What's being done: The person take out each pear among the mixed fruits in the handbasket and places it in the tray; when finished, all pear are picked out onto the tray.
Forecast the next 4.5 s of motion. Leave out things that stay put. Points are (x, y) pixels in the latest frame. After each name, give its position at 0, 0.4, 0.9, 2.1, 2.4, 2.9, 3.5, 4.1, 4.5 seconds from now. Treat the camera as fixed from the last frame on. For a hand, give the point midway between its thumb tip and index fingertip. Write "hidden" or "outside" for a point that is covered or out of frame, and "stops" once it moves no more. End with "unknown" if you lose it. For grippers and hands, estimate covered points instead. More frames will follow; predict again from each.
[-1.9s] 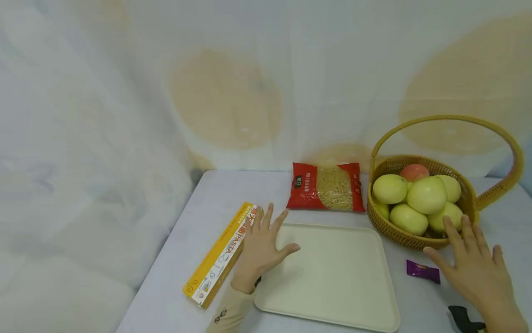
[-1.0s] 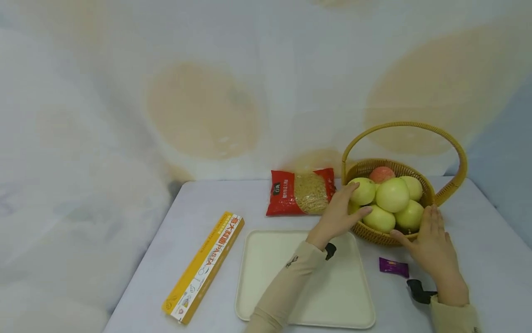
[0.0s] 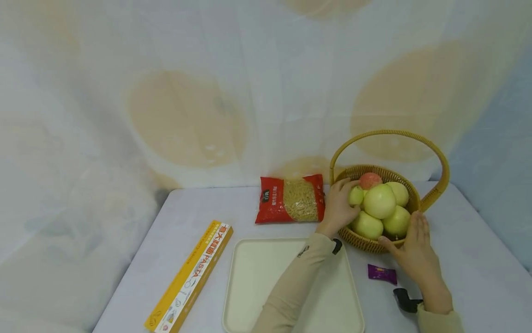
yellow-green pear: (353, 195) (353, 199) (329, 218) (331, 251) (335, 260) stops
left hand: (359, 193) (358, 195) (340, 213) (338, 235) (341, 224) (356, 206) (373, 194) (376, 192) (377, 189)

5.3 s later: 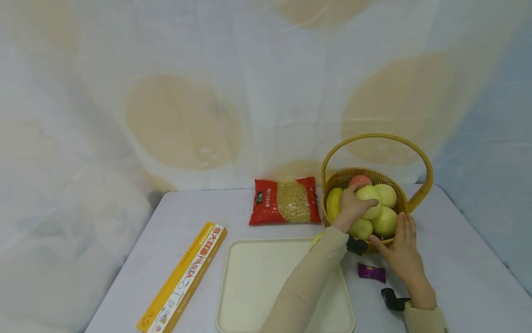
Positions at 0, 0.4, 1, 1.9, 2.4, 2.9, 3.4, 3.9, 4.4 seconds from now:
yellow-green pear: (367, 202) (352, 196) (329, 207) (293, 237) (292, 248) stops
left hand: (374, 191) (357, 185) (333, 195) (299, 224) (302, 236) (301, 227) (325, 209) (356, 200) (365, 209)

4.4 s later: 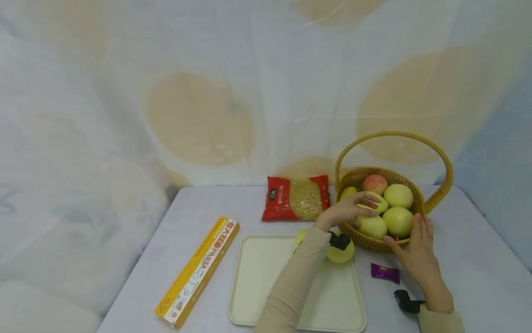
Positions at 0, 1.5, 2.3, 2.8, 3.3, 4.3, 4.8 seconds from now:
yellow-green pear: (372, 226) (376, 226) (341, 200) (296, 214) (279, 227) (281, 239) (282, 242)
left hand: (379, 208) (385, 225) (351, 196) (302, 206) (282, 217) (283, 227) (284, 213)

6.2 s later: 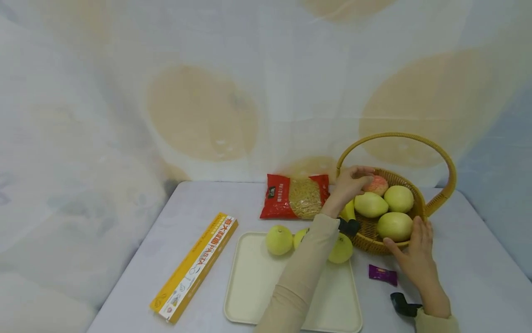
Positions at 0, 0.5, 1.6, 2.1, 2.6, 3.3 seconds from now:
yellow-green pear: (371, 205) (371, 205) (371, 205) (373, 207) (373, 208) (361, 199)
left hand: (376, 174) (379, 175) (374, 188) (382, 200) (383, 201) (369, 192)

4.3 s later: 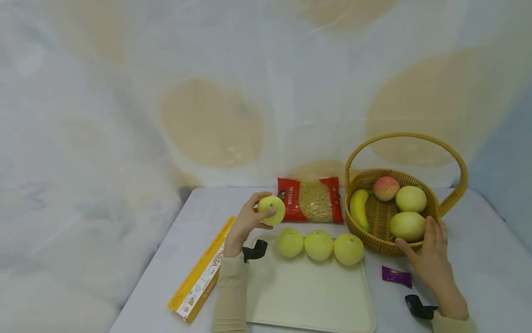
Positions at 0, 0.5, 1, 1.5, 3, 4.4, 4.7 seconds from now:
yellow-green pear: (271, 210) (262, 230) (264, 237) (263, 241) stops
left hand: (276, 203) (266, 222) (268, 229) (266, 226) (399, 197) (414, 209) (417, 219)

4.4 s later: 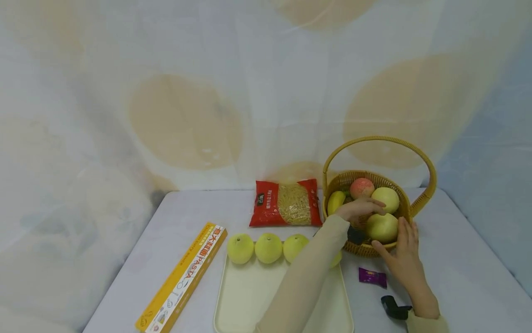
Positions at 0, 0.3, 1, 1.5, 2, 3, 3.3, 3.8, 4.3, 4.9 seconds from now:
yellow-green pear: (382, 228) (382, 228) (383, 225) (379, 224) (372, 214) (366, 234) (349, 263) (322, 293) (331, 284) (333, 285)
left hand: (388, 210) (391, 220) (386, 219) (384, 219) (380, 209) (366, 233) (350, 262) (323, 297) (323, 281) (332, 281)

